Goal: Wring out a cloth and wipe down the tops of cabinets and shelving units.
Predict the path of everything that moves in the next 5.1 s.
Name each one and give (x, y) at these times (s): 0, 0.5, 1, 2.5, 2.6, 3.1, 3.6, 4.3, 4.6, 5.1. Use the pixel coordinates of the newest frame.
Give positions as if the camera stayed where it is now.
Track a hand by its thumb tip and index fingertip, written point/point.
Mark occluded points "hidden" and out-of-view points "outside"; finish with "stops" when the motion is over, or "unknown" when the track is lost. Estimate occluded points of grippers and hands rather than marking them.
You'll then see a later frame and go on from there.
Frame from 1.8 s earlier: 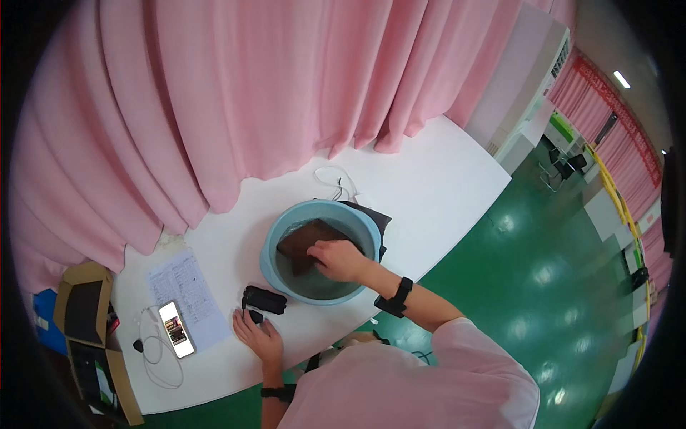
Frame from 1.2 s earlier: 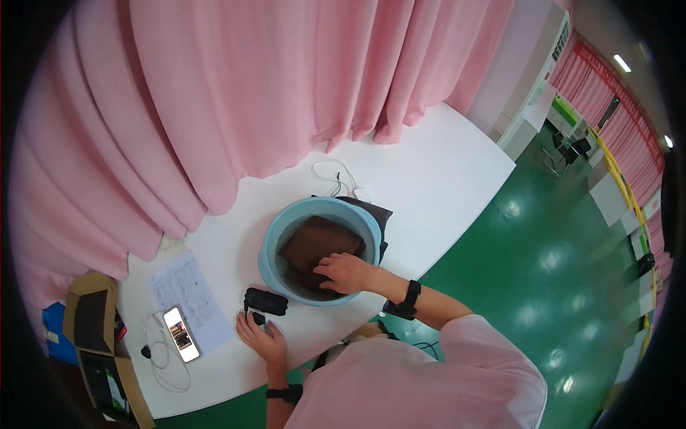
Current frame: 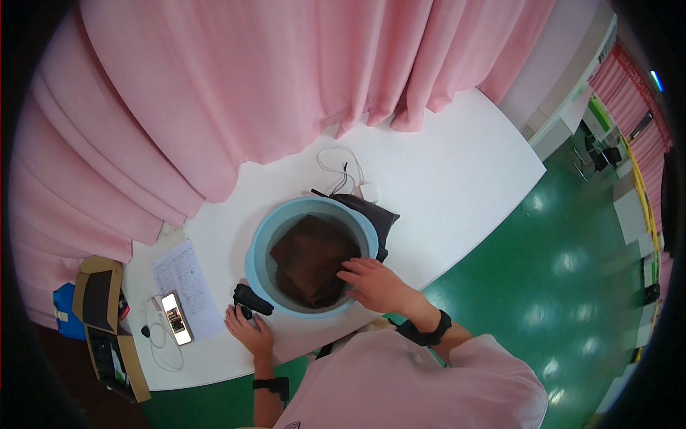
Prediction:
brown cloth: (313, 260) (313, 258) (314, 258) (313, 258) (312, 260) (312, 256) (315, 253) (316, 267) (313, 268) (299, 243)
left hand: (254, 316)/(236, 306) (254, 317)/(236, 307) (255, 317)/(235, 306) (308, 306)/(307, 288) (308, 305)/(307, 292) (298, 293)/(294, 271) (300, 274)/(293, 256) (300, 277)/(298, 260) (304, 282)/(278, 243) (321, 275)/(290, 230)
right hand: (350, 292)/(341, 273) (327, 301)/(312, 280) (329, 302)/(312, 282) (343, 293)/(324, 286) (343, 292)/(326, 285) (341, 289)/(328, 276) (337, 287)/(328, 271) (317, 268)/(308, 259) (314, 241)/(301, 235) (281, 217)/(261, 211)

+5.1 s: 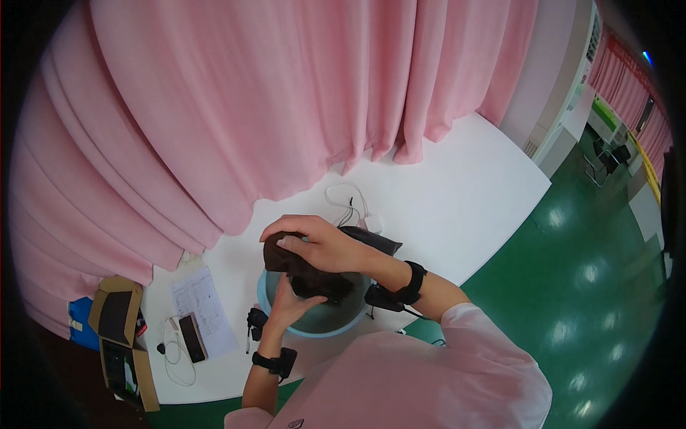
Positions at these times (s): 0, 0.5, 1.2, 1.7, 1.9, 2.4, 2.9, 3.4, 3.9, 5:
brown cloth: (302, 268) (304, 259) (319, 293) (319, 292) (320, 293) (310, 284) (299, 270) (306, 273) (320, 284) (317, 288)
left hand: (326, 299)/(297, 259) (310, 287)/(300, 270) (308, 315)/(307, 288) (300, 313)/(299, 294) (304, 307)/(305, 295) (310, 297)/(304, 282) (327, 296)/(310, 256) (321, 286)/(312, 262) (318, 293)/(317, 276) (308, 295)/(310, 289)
right hand: (282, 243)/(265, 238) (306, 229)/(288, 224) (336, 291)/(319, 282) (348, 295)/(325, 283) (338, 302)/(308, 282) (323, 292)/(313, 282) (304, 274)/(284, 247) (315, 262)/(300, 240) (320, 264)/(312, 286) (332, 293)/(328, 284)

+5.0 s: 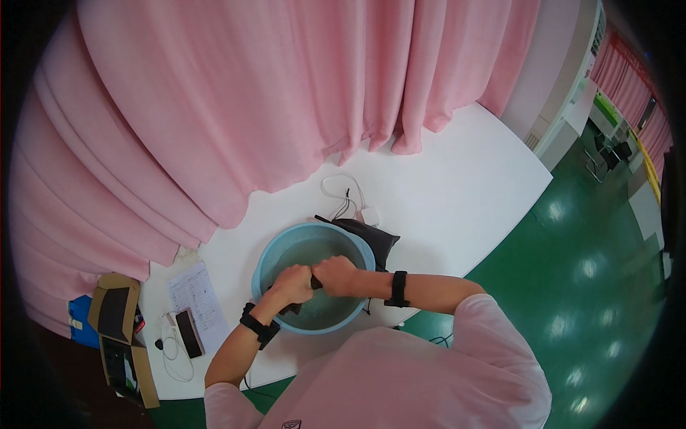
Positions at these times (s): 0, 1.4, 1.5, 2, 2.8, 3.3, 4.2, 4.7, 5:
brown cloth: (313, 282) (313, 284) (312, 285) (311, 277) (283, 265) (291, 272) (289, 268) (292, 265) (298, 265)
left hand: (304, 289)/(305, 283) (307, 286)/(308, 282) (307, 286)/(308, 281) (305, 286)/(306, 280) (295, 267)/(294, 263) (298, 254)/(292, 255) (297, 253)/(293, 256) (289, 252)/(300, 254) (313, 265)/(314, 272)
right hand: (328, 287)/(324, 278) (326, 294)/(326, 289) (326, 292)/(326, 287) (329, 281)/(325, 275) (312, 248)/(312, 244) (304, 270)/(294, 290) (313, 292)/(310, 283) (297, 280)/(306, 259) (302, 313)/(304, 311)

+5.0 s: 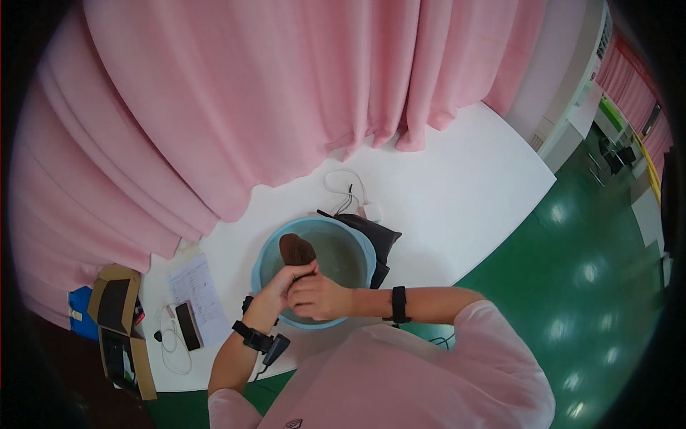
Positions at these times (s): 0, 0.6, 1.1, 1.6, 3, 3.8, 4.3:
brown cloth: (298, 260) (317, 263) (321, 266) (323, 265) (291, 258) (531, 286) (592, 314)
left hand: (313, 260)/(314, 267) (325, 275)/(322, 265) (316, 274)/(323, 257) (316, 275)/(324, 258) (282, 256)/(272, 241) (483, 279)/(477, 290) (565, 298)/(573, 293)
right hand: (300, 308)/(303, 306) (303, 305)/(307, 300) (294, 308)/(296, 302) (295, 302)/(295, 297) (324, 249)/(322, 244) (575, 254)/(571, 247) (617, 310)/(619, 304)

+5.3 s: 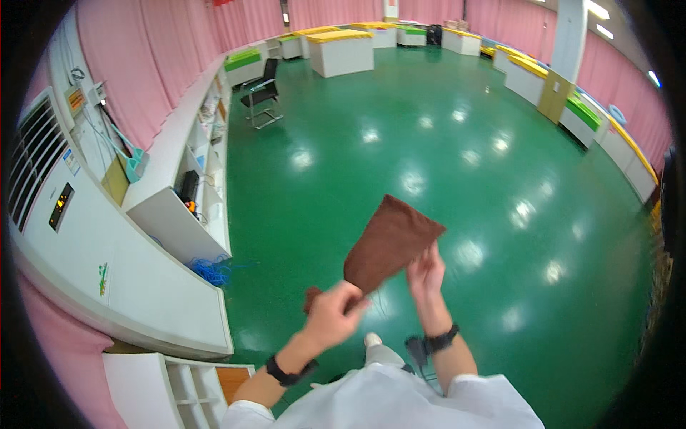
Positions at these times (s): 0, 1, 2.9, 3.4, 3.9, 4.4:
brown cloth: (384, 247) (309, 149) (177, 166) (175, 175) stops
left hand: (369, 306)/(357, 302) (304, 156)/(295, 144) (173, 171)/(165, 169) (176, 186)/(171, 186) (178, 183)/(172, 182) (175, 179)/(173, 185)
right hand: (426, 246)/(418, 235) (294, 155)/(288, 149) (177, 166)/(170, 165) (185, 172)/(175, 174) (170, 166)/(171, 167) (180, 165)/(177, 165)

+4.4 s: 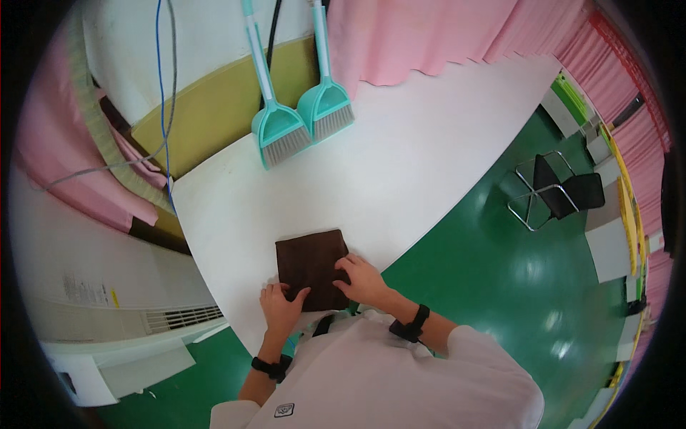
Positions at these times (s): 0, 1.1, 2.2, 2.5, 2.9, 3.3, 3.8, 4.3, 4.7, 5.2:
brown cloth: (314, 269) (310, 269) (303, 276) (299, 279) (302, 277) (256, 267) (347, 265) (398, 209) (459, 155) (500, 123)
left hand: (300, 289)/(285, 288) (291, 278)/(285, 282) (281, 290)/(274, 283) (277, 296)/(267, 287) (299, 289)/(286, 264) (263, 274)/(248, 251) (359, 277)/(346, 251) (402, 226)/(399, 196) (462, 168)/(461, 147) (503, 132)/(501, 119)
right hand: (335, 284)/(336, 270) (331, 272)/(336, 270) (322, 293)/(312, 275) (323, 295)/(314, 277) (318, 294)/(306, 275) (380, 259)/(378, 240) (431, 256)/(433, 239) (494, 254)/(499, 241) (510, 231)/(516, 223) (536, 198)/(541, 196)

